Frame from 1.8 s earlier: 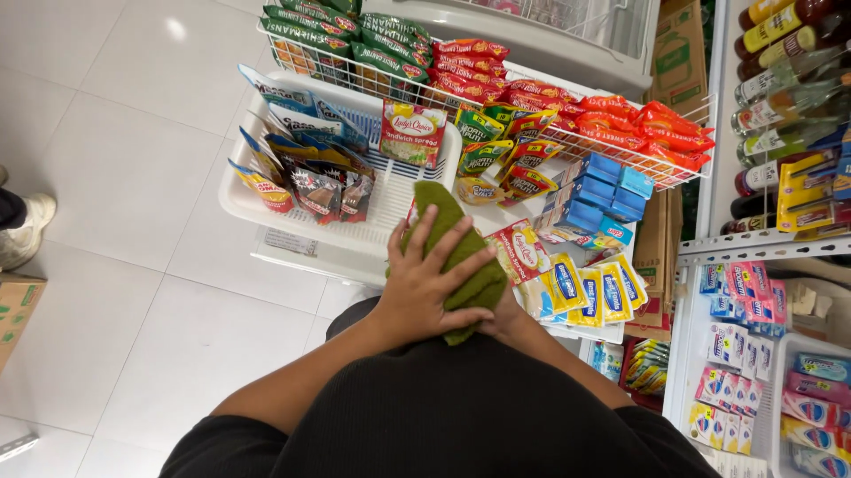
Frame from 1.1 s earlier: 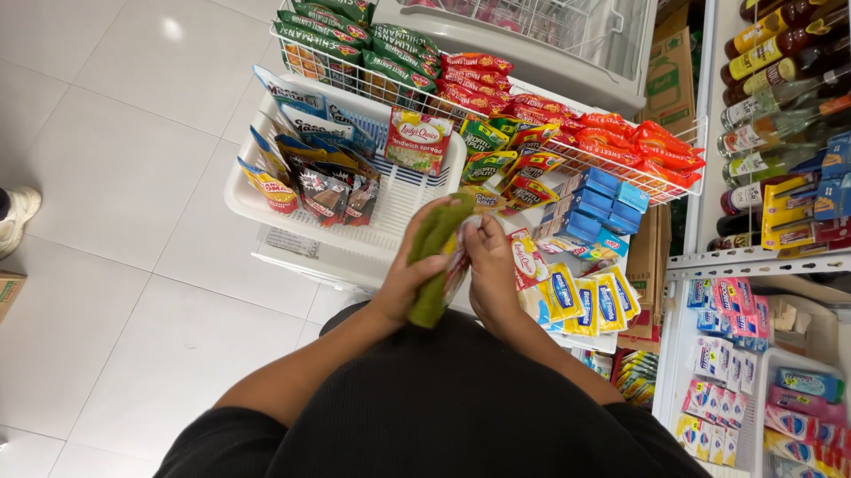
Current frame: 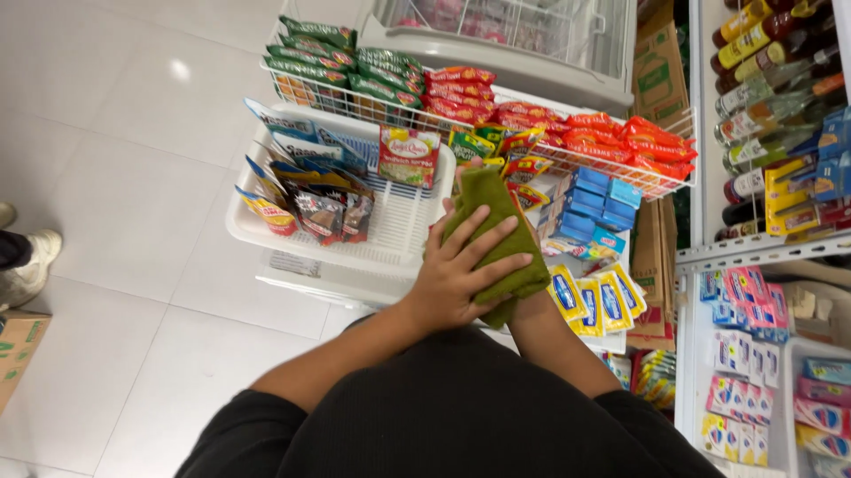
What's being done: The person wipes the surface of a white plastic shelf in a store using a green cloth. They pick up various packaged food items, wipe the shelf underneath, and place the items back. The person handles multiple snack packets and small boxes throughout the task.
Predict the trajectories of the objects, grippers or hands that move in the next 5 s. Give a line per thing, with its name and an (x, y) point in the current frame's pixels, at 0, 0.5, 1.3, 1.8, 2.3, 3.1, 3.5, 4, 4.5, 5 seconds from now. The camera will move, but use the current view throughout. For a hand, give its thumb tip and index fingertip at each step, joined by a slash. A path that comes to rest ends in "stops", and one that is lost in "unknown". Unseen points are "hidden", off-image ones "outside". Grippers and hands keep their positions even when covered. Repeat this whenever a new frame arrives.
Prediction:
green cloth: (500, 242) (442, 263) (403, 263) (401, 266) (405, 272) (501, 294) (497, 293) (498, 291) (576, 251) (521, 176)
red Lady's Choice sandwich spread pouch: (478, 258) (456, 271) (425, 148) (401, 169) (417, 170) stops
red Lady's Choice sandwich spread pouch: (513, 265) (513, 265) (513, 265) (513, 265) (513, 265) (526, 263) (533, 274) (518, 278) (526, 218) (541, 253)
left hand: (514, 297)/(530, 260) (458, 245)/(465, 263) (408, 261)/(410, 242) (407, 272)/(419, 244) (411, 276)/(423, 248) (524, 301)/(502, 285) (516, 297)/(496, 279) (521, 299)/(499, 271) (595, 308)/(606, 258) (544, 203)/(528, 161)
right hand: (511, 199)/(517, 206) (487, 226)/(484, 226) (444, 141)/(450, 137) (415, 160)/(418, 156) (409, 163)/(413, 147) (530, 282)/(548, 262) (533, 284)/(529, 268) (529, 273)/(518, 267) (565, 260)/(532, 246) (569, 251)/(529, 237)

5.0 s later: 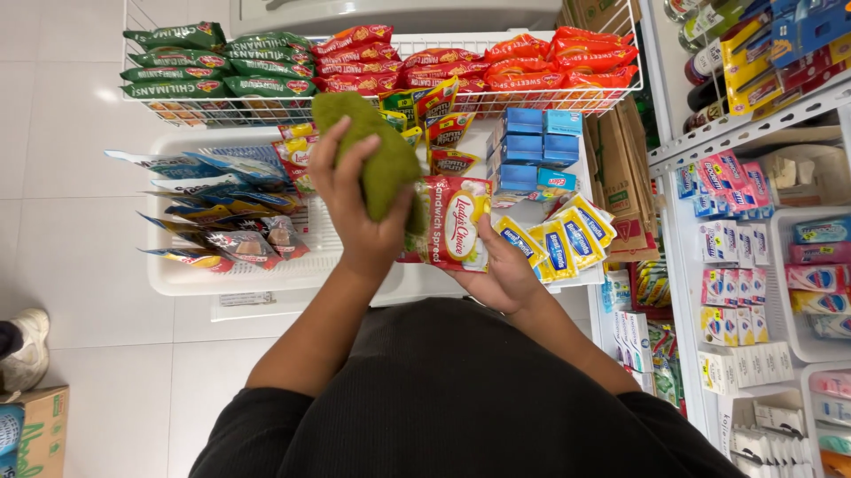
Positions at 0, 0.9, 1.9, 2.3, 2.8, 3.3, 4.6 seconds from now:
green cloth: (374, 157) (373, 222) (453, 232) (462, 288) (369, 296) (317, 282) (370, 257)
red Lady's Choice sandwich spread pouch: (448, 223) (430, 226) (478, 270) (451, 209) (451, 207) (363, 160) (318, 171)
left hand: (413, 179)/(374, 138) (410, 224)/(363, 177) (471, 257)/(466, 201) (454, 330)/(482, 305) (351, 297)/(379, 276) (296, 271)/(308, 253) (374, 212)/(378, 208)
right hand: (481, 210)/(439, 205) (466, 208)/(426, 213) (451, 208)/(392, 194) (503, 185)/(424, 166) (484, 187)/(410, 180) (384, 153)/(401, 135) (335, 159)/(315, 141)

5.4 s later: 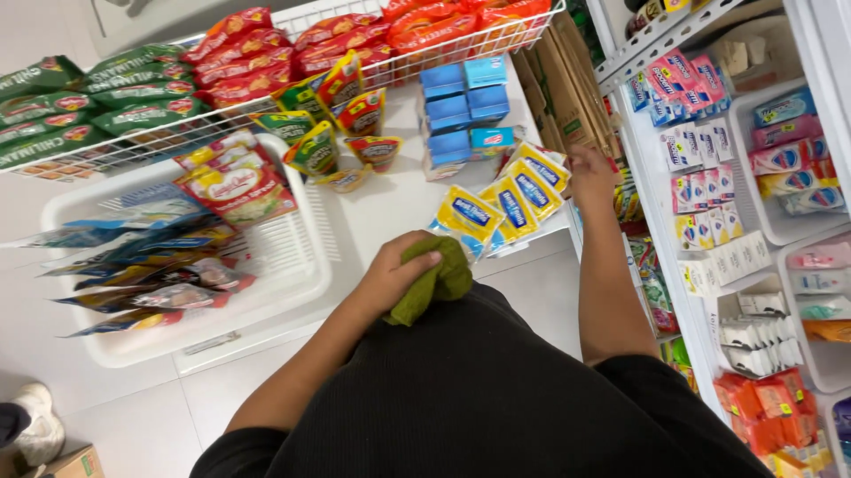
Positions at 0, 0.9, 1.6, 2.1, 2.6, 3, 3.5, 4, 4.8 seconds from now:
green cloth: (433, 276) (562, 245) (587, 156) (493, 154) (470, 193) (519, 216) (437, 275) (288, 308) (260, 323)
red Lady's Choice sandwich spread pouch: hidden (603, 131) (581, 132) (540, 169) (517, 193) (547, 202) (429, 241) (322, 213) (298, 205)
left hand: (439, 251)/(442, 241) (580, 238)/(566, 226) (635, 206)/(635, 147) (506, 153)/(471, 108) (465, 175)/(453, 138) (569, 249)/(540, 177) (423, 233)/(428, 226) (270, 280)/(291, 273) (265, 305)/(280, 278)
right hand: (575, 163)/(568, 150) (633, 127)/(643, 126) (624, 132)/(560, 130) (604, 136)/(524, 139) (555, 152)/(499, 181) (511, 135)/(488, 164) (425, 197)/(417, 216) (344, 180)/(337, 177) (314, 184)/(303, 177)

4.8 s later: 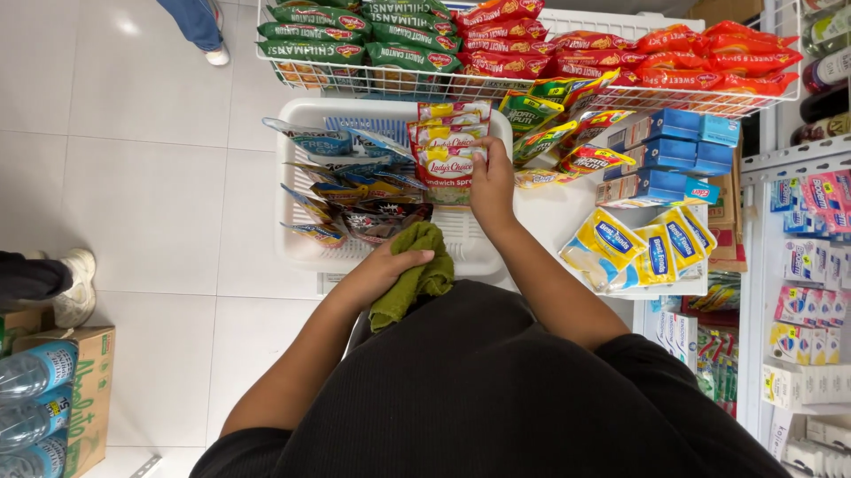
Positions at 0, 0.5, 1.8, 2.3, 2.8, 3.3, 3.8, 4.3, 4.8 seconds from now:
green cloth: (414, 272) (438, 266) (571, 260) (633, 259) (634, 205) (688, 217) (585, 203) (705, 290) (678, 242)
red Lady's Choice sandwich spread pouch: (449, 173) (451, 164) (464, 153) stops
yellow Best Foods mayonnaise pouch: (602, 247) (602, 247) (617, 255) (635, 263) (691, 254) (694, 273) (651, 230) (717, 207) (650, 171)
left hand: (439, 255)/(431, 235) (467, 255)/(457, 230) (594, 244)/(558, 229) (645, 263)/(621, 221) (662, 202)/(628, 162) (709, 261)/(720, 203) (623, 228)/(601, 181) (696, 336)/(710, 274) (668, 311)/(697, 251)
right hand: (479, 157)/(473, 147) (483, 158)/(457, 132) (613, 242)/(613, 239) (646, 233)/(609, 236) (731, 222)/(679, 185) (715, 212)/(662, 175) (688, 200)/(655, 186) (773, 199)/(656, 166) (684, 177)/(604, 157)

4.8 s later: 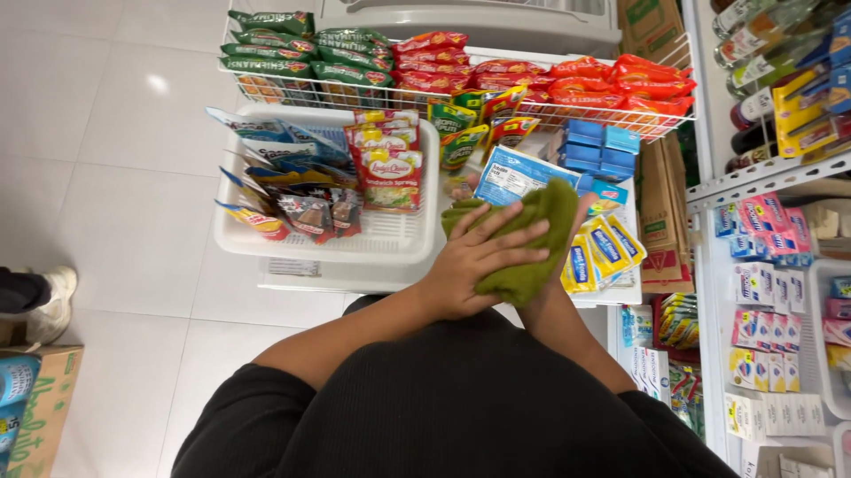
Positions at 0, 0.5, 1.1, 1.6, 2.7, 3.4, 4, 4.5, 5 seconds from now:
green cloth: (528, 243) (297, 236) (303, 235) (302, 234) (421, 260) (537, 265) (590, 251) (514, 182) (532, 207)
yellow Best Foods mayonnaise pouch: (523, 186) (454, 231) (395, 194) (395, 195) (387, 177) stops
yellow Best Foods mayonnaise pouch: (577, 264) (577, 264) (577, 264) (577, 264) (577, 264) (571, 264) (617, 252) (579, 238) (542, 236)
left hand: (516, 305)/(549, 253) (289, 217)/(274, 204) (299, 229)/(306, 207) (299, 230)/(309, 209) (428, 259)/(435, 236) (548, 276)/(532, 239) (627, 308)/(638, 262) (526, 197)/(496, 150) (554, 234)/(546, 170)
right hand: (557, 193)/(492, 175) (470, 186)/(425, 199) (409, 195)/(416, 182) (409, 217)/(401, 201) (438, 234)/(429, 229) (561, 266)/(583, 251) (621, 237)/(585, 243) (623, 227)/(573, 221) (554, 201)/(507, 199)

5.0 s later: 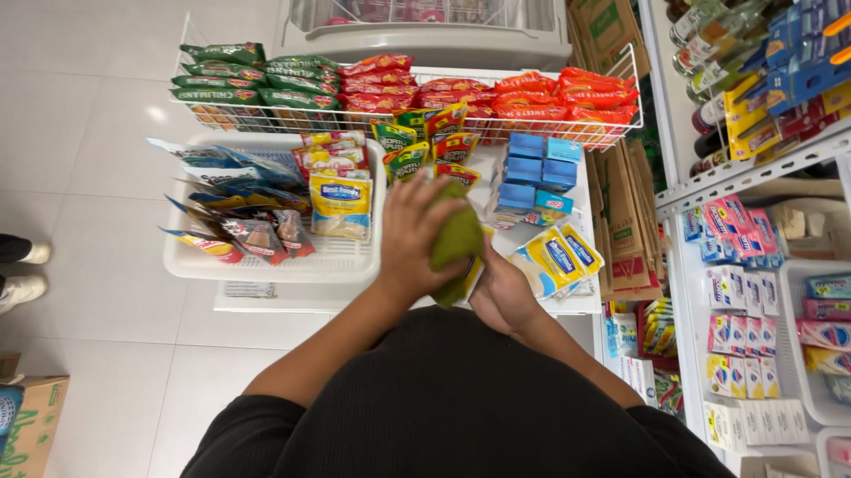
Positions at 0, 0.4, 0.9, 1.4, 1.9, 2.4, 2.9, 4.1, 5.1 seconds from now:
green cloth: (455, 239) (369, 229) (411, 284) (450, 261) (190, 276) (136, 251) (172, 246) (337, 259) (433, 288)
yellow Best Foods mayonnaise pouch: (477, 263) (437, 236) (460, 241) (448, 209) (405, 209) (345, 213) (333, 219) (347, 213) (347, 213)
yellow Best Foods mayonnaise pouch: (549, 262) (549, 262) (549, 262) (549, 262) (549, 262) (549, 262) (549, 262) (549, 262) (522, 278)
left hand: (479, 264)/(466, 202) (405, 234)/(372, 181) (436, 305)/(431, 247) (466, 316)/(466, 263) (194, 283)/(205, 262) (137, 249)/(145, 229) (179, 237)/(171, 214) (335, 247)/(326, 222) (424, 293)/(423, 269)
right hand: (487, 227)/(442, 228) (472, 212)/(437, 219) (505, 212)/(442, 207) (511, 201)/(416, 203) (410, 198)/(381, 193) (349, 220)/(363, 195) (351, 229)/(329, 194) (469, 260)/(466, 253) (538, 258)/(521, 261)

